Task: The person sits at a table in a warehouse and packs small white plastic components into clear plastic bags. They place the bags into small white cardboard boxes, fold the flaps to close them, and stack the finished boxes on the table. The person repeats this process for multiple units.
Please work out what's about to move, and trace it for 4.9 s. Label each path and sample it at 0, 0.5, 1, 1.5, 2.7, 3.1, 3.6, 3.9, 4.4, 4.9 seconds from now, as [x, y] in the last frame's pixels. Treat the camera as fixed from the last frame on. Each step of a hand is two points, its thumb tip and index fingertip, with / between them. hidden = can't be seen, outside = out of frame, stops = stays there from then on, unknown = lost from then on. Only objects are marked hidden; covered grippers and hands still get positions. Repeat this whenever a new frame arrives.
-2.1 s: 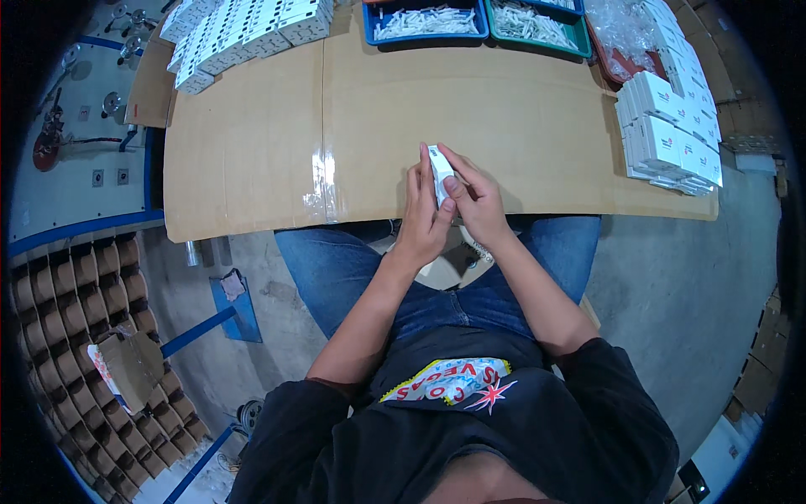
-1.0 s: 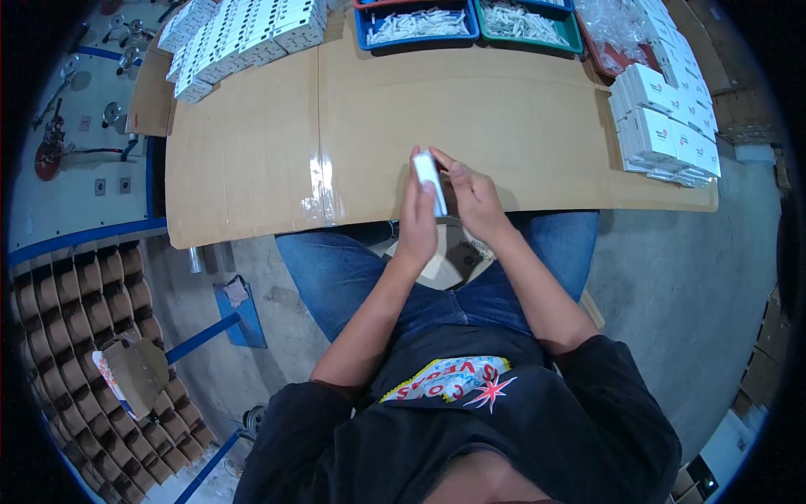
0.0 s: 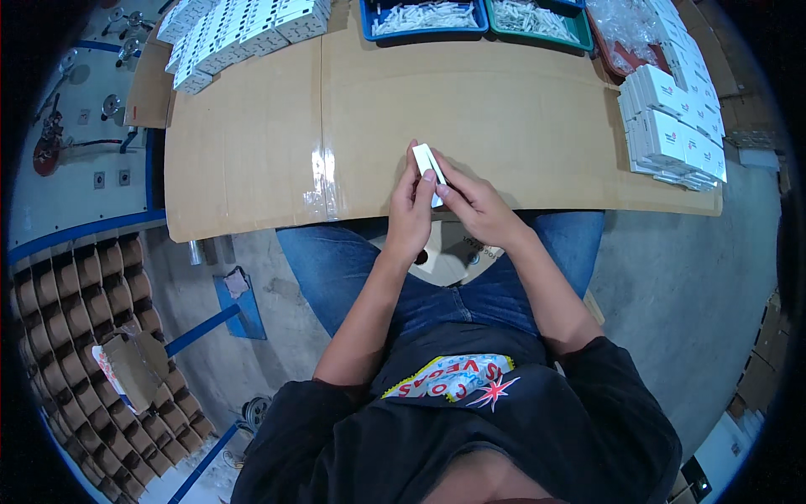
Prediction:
white square plastic base with molded interior: [426, 174] [417, 173] [423, 156] [414, 119] [411, 112] stops
flat white square cover plate: [436, 170] [456, 153] [485, 115] [502, 106] [524, 110] stops
small clear plastic bag: hidden hidden hidden hidden hidden hidden hidden outside [510, 142] [470, 176]
left hand: [429, 170]/[415, 143] [414, 169]/[411, 142] [428, 177]/[379, 132] [418, 148]/[394, 107] [525, 184]/[518, 171] [528, 191]/[520, 174] [529, 189]/[517, 173] [532, 180]/[521, 168] [490, 116]/[497, 122] [458, 153]/[459, 154]
right hand: [441, 188]/[434, 151] [472, 161]/[462, 142] [517, 148]/[518, 140] [503, 135]/[501, 116] [653, 14]/[652, 15] [632, 3]/outside outside outside [527, 131]/[522, 86] [474, 173]/[475, 130]

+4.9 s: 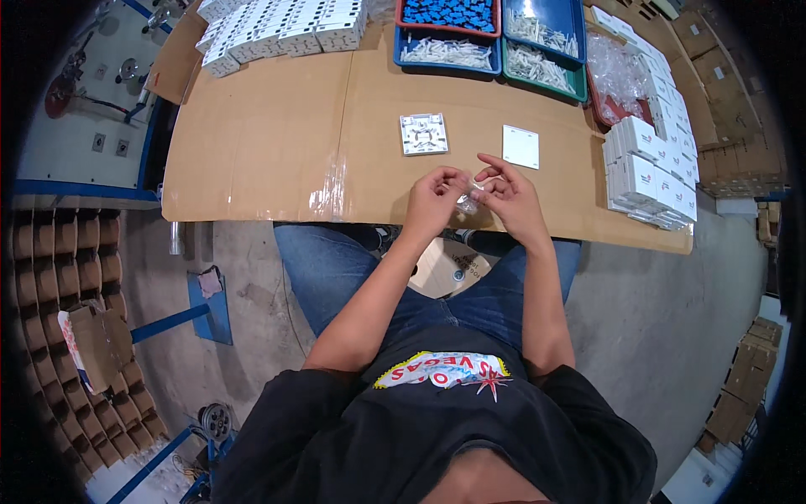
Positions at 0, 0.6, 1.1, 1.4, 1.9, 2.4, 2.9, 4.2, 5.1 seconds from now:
small clear plastic bag: [469, 198] [467, 192] [443, 180] [442, 191] [435, 189] [458, 183] [462, 185] [461, 194] [467, 178]
left hand: [460, 176]/[460, 178] [457, 178]/[459, 181] [427, 160]/[435, 166] [436, 164]/[437, 170] [424, 159]/[424, 168] [450, 176]/[443, 172] [457, 188]/[451, 184] [468, 200]/[466, 176] [480, 184]/[471, 167]
right hand: [474, 194]/[478, 158] [480, 175]/[475, 177] [457, 193]/[456, 193] [457, 198]/[455, 199] [445, 196]/[442, 196] [469, 185]/[464, 185] [471, 187]/[473, 188] [467, 189]/[463, 190] [521, 118]/[519, 111]

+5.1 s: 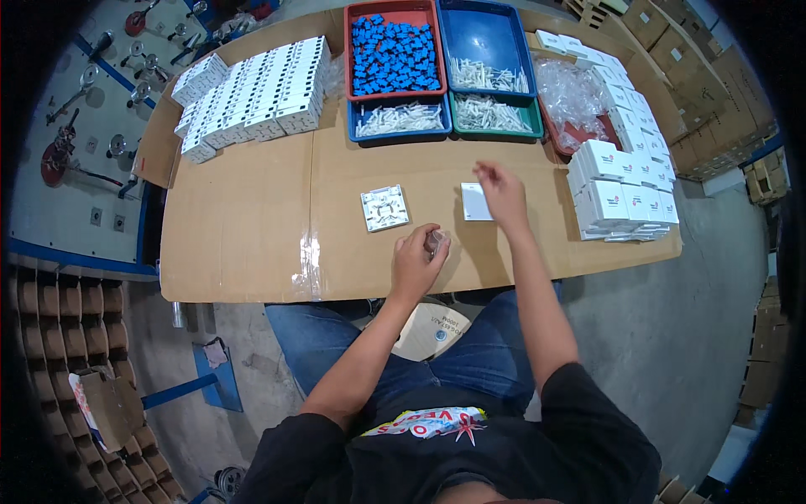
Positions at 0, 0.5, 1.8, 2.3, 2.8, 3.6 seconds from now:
small white plastic component: hidden hidden [494, 106] [466, 155] [436, 229] hidden
right hand: [480, 171]/[478, 164] [473, 120]/[472, 113] [488, 106]/[488, 100] [470, 156]/[469, 155] [446, 225]/[442, 224] [515, 85]/[519, 84]

